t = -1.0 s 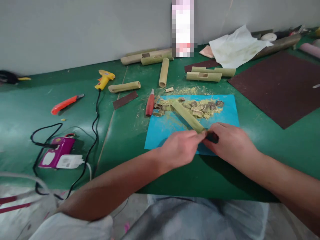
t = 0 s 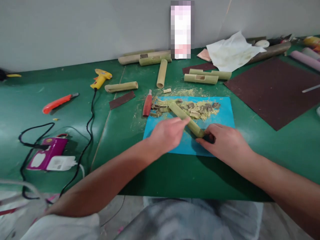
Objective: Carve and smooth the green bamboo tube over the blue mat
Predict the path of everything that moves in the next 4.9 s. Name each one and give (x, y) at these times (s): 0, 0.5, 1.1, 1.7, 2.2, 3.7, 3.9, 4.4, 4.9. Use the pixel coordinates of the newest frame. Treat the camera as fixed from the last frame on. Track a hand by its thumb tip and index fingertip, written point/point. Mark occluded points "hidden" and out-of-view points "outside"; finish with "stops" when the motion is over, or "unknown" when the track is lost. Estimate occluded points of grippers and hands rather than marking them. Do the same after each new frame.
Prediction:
left hand: (184, 131)/(193, 124) (185, 131)/(192, 124) (185, 130)/(194, 124) (186, 132)/(197, 128) (178, 118)/(184, 113) (186, 128)/(194, 124) (182, 125)/(190, 120) (185, 129)/(193, 125) (185, 128)/(193, 125)

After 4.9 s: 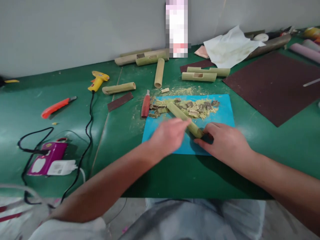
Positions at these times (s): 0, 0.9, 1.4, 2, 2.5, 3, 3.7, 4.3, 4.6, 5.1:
left hand: (185, 127)/(192, 123) (184, 129)/(193, 127) (185, 129)/(194, 127) (182, 125)/(190, 121) (183, 127)/(191, 124) (184, 129)/(192, 126) (187, 132)/(196, 129) (185, 129)/(193, 125) (193, 140)/(202, 136) (188, 135)/(197, 132)

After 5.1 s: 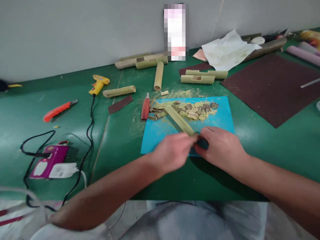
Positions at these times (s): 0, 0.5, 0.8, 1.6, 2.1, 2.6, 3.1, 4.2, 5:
small thin smoothing tool: hidden hidden hidden (169, 120) (164, 119) (165, 118) (175, 131) (158, 116) (173, 130)
left hand: (187, 136)/(195, 133) (181, 127)/(189, 122) (182, 127)/(189, 123) (173, 119)/(179, 113) (168, 115)/(174, 110) (170, 118)/(177, 112) (178, 128)/(187, 124) (163, 114)/(169, 109) (176, 127)/(185, 124)

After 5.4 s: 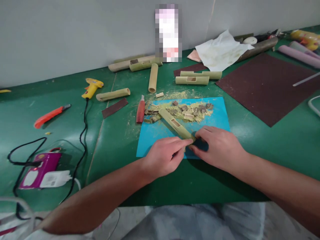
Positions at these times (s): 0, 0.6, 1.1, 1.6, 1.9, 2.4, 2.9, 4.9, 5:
green bamboo tube with a slot: (177, 126) (177, 126) (177, 125) (177, 125) (176, 125) (176, 124) (176, 125) (186, 126) (186, 123)
small thin smoothing tool: (180, 149) hidden hidden hidden hidden hidden hidden (157, 121) (157, 122)
left hand: (183, 146)/(194, 142) (184, 145)/(196, 140) (185, 146)/(196, 141) (185, 146)/(196, 141) (184, 147)/(195, 142) (185, 146)/(196, 141) (184, 148)/(195, 142) (155, 120)/(166, 114) (156, 121)/(166, 115)
right hand: (193, 144)/(199, 142) (195, 142)/(199, 144) (197, 142)/(200, 145) (197, 142)/(199, 145) (196, 143)/(199, 144) (197, 143)/(200, 144) (197, 143)/(200, 144) (168, 112)/(166, 103) (171, 109)/(168, 97)

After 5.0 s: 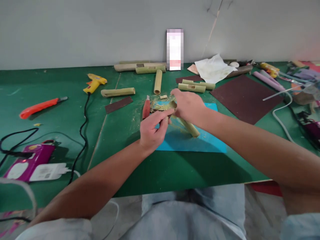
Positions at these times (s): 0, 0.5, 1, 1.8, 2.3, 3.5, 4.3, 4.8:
green bamboo tube with a slot: (186, 122) (197, 112) (207, 126) (210, 114) (205, 126) (198, 128) stops
small thin smoothing tool: (168, 117) (168, 116) (169, 115) (173, 118) hidden (171, 120) (172, 125) (175, 134)
left hand: (167, 116)/(176, 112) (167, 116)/(175, 111) (168, 116)/(176, 112) (171, 118)/(181, 115) (185, 133)/(187, 123) (174, 116)/(175, 116) (176, 126)/(181, 125) (175, 132)/(181, 133)
right hand: (175, 110)/(172, 99) (199, 114)/(197, 92) (213, 135)/(212, 129) (225, 108)/(234, 99) (220, 122)/(224, 113) (188, 132)/(189, 131) (187, 133)/(184, 132) (188, 134)/(185, 132)

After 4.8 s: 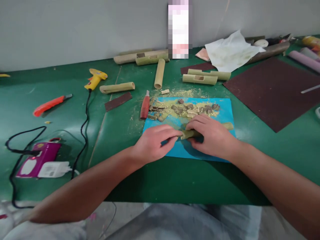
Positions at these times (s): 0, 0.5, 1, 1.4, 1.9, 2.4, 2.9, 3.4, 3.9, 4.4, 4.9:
small thin smoothing tool: (175, 138) (175, 139) (175, 136) (178, 136) (178, 136) (178, 137) (178, 134) (178, 136) (182, 133) (180, 134) (177, 135)
left hand: (176, 136)/(182, 136) (176, 137)/(183, 138) (175, 141)/(181, 138) (177, 140)/(182, 141) (177, 139)/(181, 140) (177, 139)/(182, 138) (178, 137)/(182, 140) (178, 137)/(182, 142) (178, 137)/(180, 144) stops

